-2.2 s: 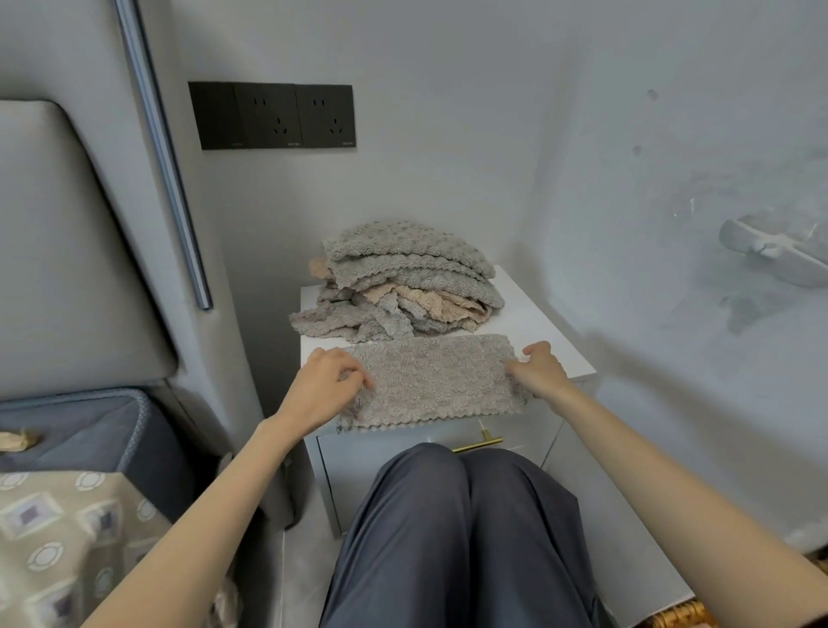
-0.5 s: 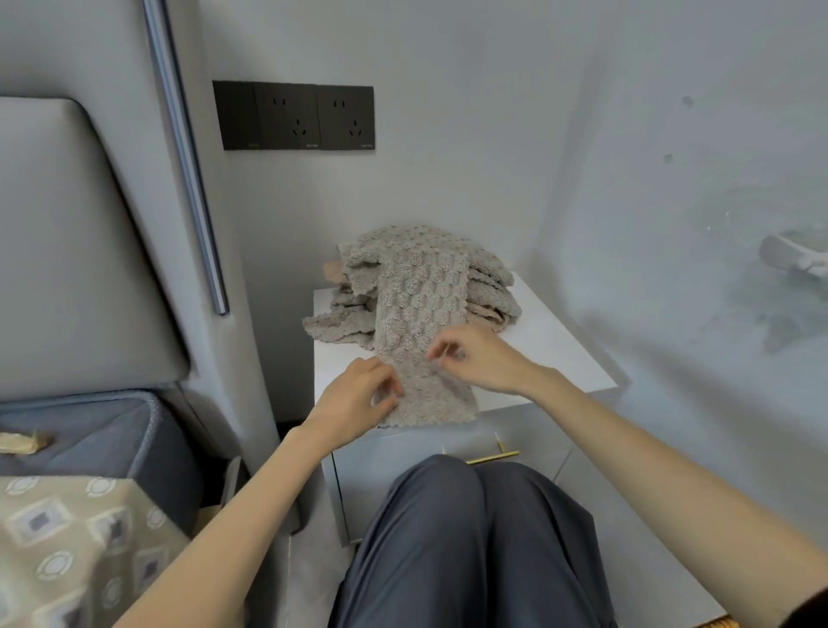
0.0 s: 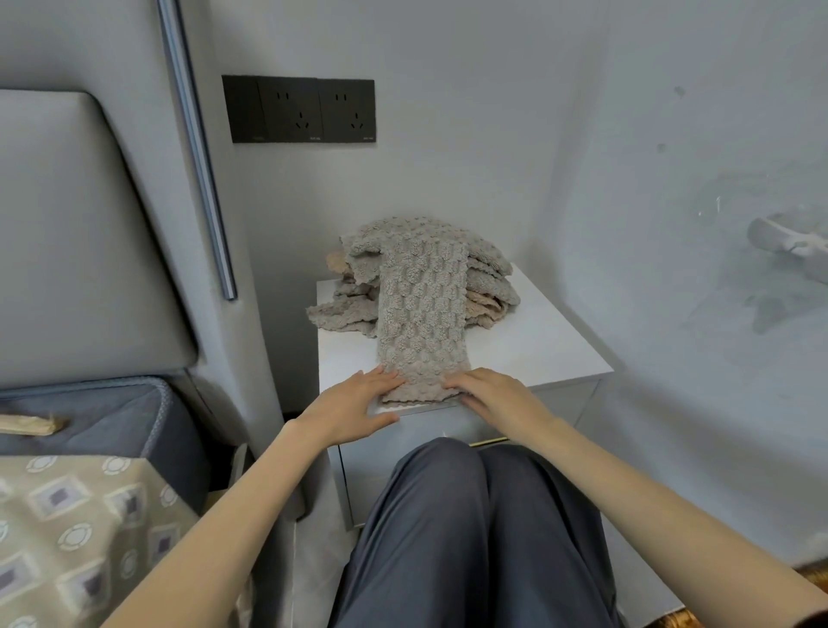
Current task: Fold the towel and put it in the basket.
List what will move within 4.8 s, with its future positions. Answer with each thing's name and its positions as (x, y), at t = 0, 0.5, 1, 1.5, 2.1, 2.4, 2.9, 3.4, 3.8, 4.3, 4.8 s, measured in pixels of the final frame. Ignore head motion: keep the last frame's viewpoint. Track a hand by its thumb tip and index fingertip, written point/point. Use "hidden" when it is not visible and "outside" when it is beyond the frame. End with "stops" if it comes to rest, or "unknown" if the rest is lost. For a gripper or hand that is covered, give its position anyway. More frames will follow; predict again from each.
gray textured towel: (423, 324) (433, 329) (432, 328) (432, 328) (432, 328) (432, 329) (430, 341) stops
left hand: (401, 413)/(405, 369) (402, 395)/(404, 373) (401, 373)/(375, 406) (400, 373)/(388, 399) (408, 382)/(419, 374) (400, 389)/(410, 362) (397, 377)/(388, 394) (395, 362)/(384, 386) (395, 364)/(384, 385) (391, 363)/(379, 368) (408, 391)/(410, 364)
right hand: (462, 394)/(444, 380) (471, 369)/(467, 375) (468, 363)/(478, 369) (434, 394)/(416, 369) (465, 394)/(450, 364) (470, 390)/(454, 368) (475, 368)/(480, 377) (467, 358)/(484, 360) (433, 379)/(419, 361) (469, 389)/(463, 359) (475, 382)/(451, 358)

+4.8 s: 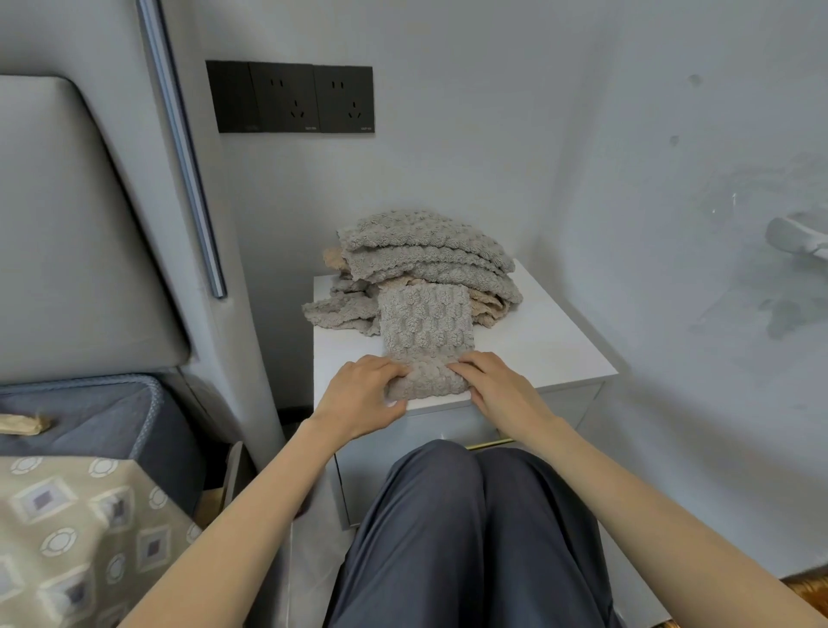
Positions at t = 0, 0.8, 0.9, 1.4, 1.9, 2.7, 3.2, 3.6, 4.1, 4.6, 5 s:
gray textured towel: (427, 344) (433, 368) (432, 368) (429, 357) (430, 366) (434, 376) (434, 372) (435, 371) (528, 393) (670, 539) outside
left hand: (405, 393)/(408, 364) (398, 363)/(376, 388) (397, 362)/(375, 388) (394, 365)/(379, 390) (393, 365)/(407, 366) (401, 362)/(379, 390) (400, 358)/(383, 381) (403, 353)/(393, 362) (514, 355)/(500, 354) (662, 476)/(635, 470) (700, 554)/(689, 542)
right hand: (475, 383)/(450, 359) (469, 363)/(476, 365) (469, 364)/(483, 366) (426, 400)/(420, 368) (467, 392)/(441, 357) (467, 363)/(470, 374) (461, 354)/(482, 371) (467, 357)/(474, 355) (542, 381)/(548, 381) (684, 520)/(690, 524) outside

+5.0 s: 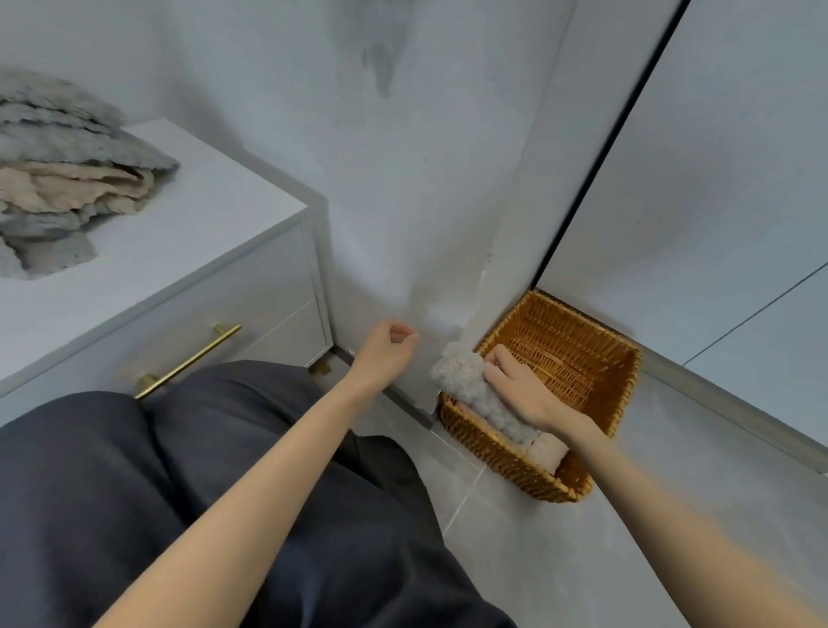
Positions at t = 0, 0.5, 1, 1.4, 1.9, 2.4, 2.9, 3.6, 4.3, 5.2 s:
gray textured towel: (479, 394) (523, 382) (525, 359) (504, 358) (505, 357) (500, 349) hidden hidden hidden hidden
gray textured towel: (39, 104) (39, 104) (39, 104) (39, 104) (39, 104) (39, 104) (39, 104) (39, 104) outside (92, 98)
left hand: (416, 331)/(412, 326) (405, 327)/(399, 328) (384, 278)/(378, 319) (399, 276)/(403, 289) (401, 281)/(397, 289) (388, 302)/(392, 305) (359, 289)/(372, 278) outside outside outside
right hand: (483, 366)/(489, 376) (535, 372)/(537, 378) (526, 362)/(539, 365) (505, 371)/(516, 360) (498, 372)/(502, 362) (496, 366)/(487, 363) (444, 348)/(433, 342) (160, 182)/(129, 171) outside outside

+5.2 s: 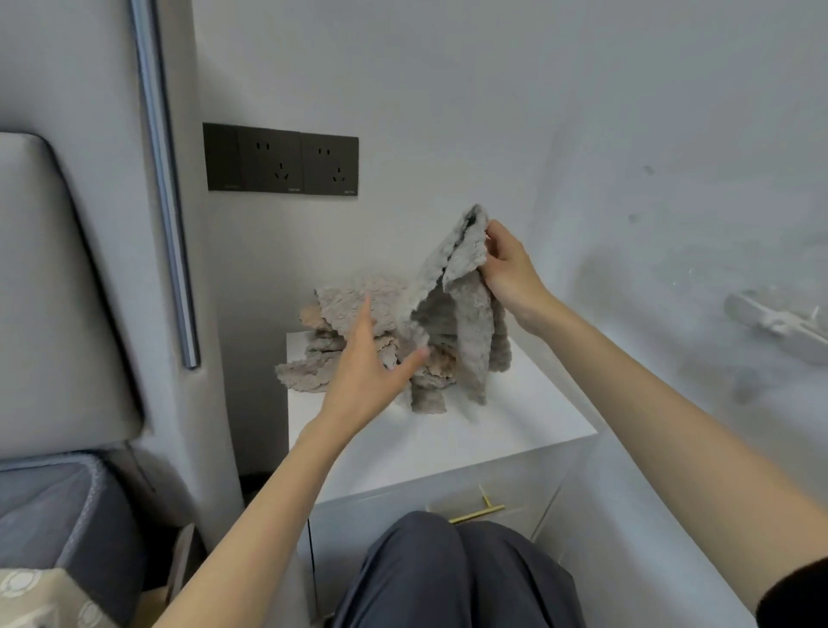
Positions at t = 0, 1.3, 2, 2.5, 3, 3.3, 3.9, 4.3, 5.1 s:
gray textured towel: (455, 295) (418, 400) (419, 398) (417, 416) (413, 422) (414, 425) (426, 429) (433, 426) (412, 385)
left hand: (431, 347)/(370, 289) (342, 326)/(357, 336) (347, 301)/(358, 318) (367, 383)/(371, 394) (345, 460)/(351, 460) (352, 471)/(355, 472) (388, 429)/(394, 417) (386, 433)/(391, 412) (392, 443)/(369, 442)
right hand: (470, 241)/(460, 245) (526, 310)/(513, 313) (510, 308)/(496, 313) (498, 394)/(499, 387) (507, 452)/(500, 427) (509, 461)/(499, 438) (491, 428)/(511, 419) (495, 425)/(512, 411) (421, 291)/(399, 287)

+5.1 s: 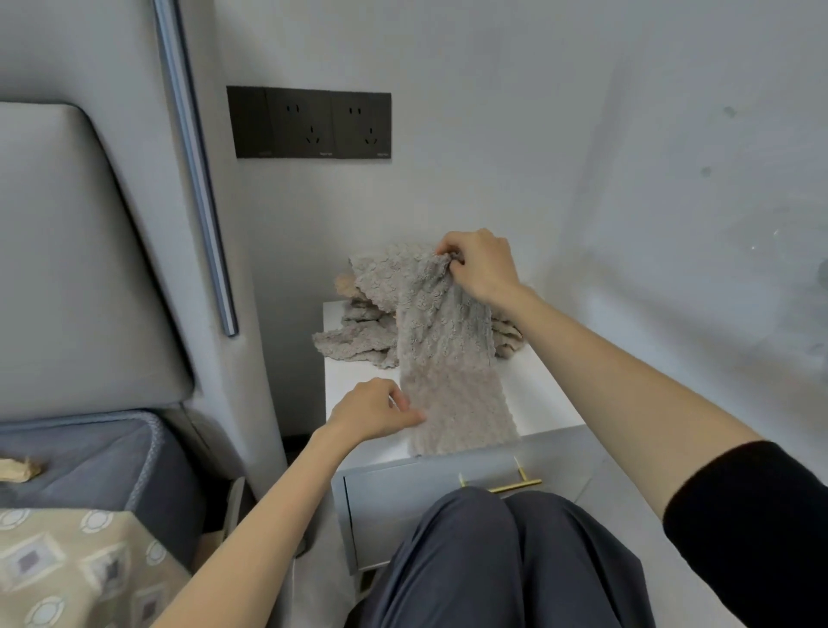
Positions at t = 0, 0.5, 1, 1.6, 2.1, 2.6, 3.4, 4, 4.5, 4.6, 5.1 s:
gray textured towel: (448, 356) (441, 361) (443, 358) (445, 360) (439, 373) (440, 370) (440, 370) (444, 381) stops
left hand: (426, 414)/(404, 412) (430, 419)/(428, 408) (432, 461)/(436, 421) (412, 422)/(402, 439) (422, 426)/(388, 446) (412, 417)/(390, 447) (421, 444)/(422, 414) (409, 416)/(393, 432) (407, 411)/(394, 426) (408, 412)/(394, 427) (411, 412)/(413, 404)
right hand: (457, 259)/(434, 255) (458, 309)/(448, 308) (496, 462)/(470, 422) (494, 426)/(483, 423) (479, 413)/(490, 420) (456, 441)/(436, 422) (489, 432)/(469, 417) (492, 411)/(501, 427) (482, 412)/(466, 392) (456, 432)/(433, 405) (478, 433)/(461, 399)

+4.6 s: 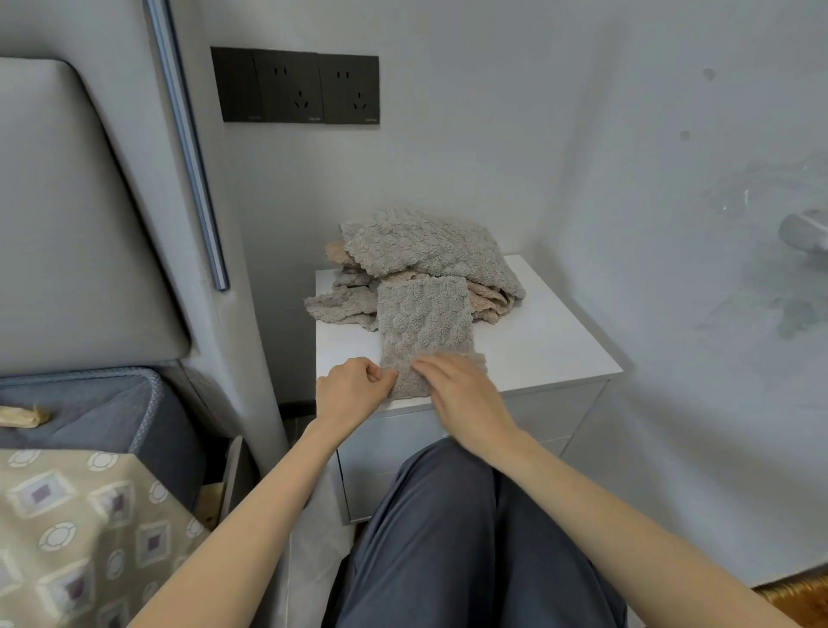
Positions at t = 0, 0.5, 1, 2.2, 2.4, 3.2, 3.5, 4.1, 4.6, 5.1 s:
gray textured towel: (426, 337) (426, 339) (426, 339) (429, 353) (427, 357) (429, 361) (439, 373) (429, 369) (431, 370) (438, 369)
left hand: (393, 368)/(380, 382) (396, 368)/(398, 361) (398, 386)/(401, 362) (395, 369)/(378, 397) (393, 367)/(377, 396) (399, 379)/(397, 360) (398, 363)/(379, 387) (399, 347)/(381, 375) (399, 349)/(382, 355) (406, 342)/(396, 356)
right hand: (438, 386)/(417, 361) (459, 388)/(444, 357) (475, 380)/(455, 358) (430, 391)/(419, 362) (451, 391)/(439, 362) (474, 377)/(457, 356) (473, 368)/(488, 378) (453, 364)/(434, 343) (452, 369)/(454, 338) (462, 364)/(454, 342)

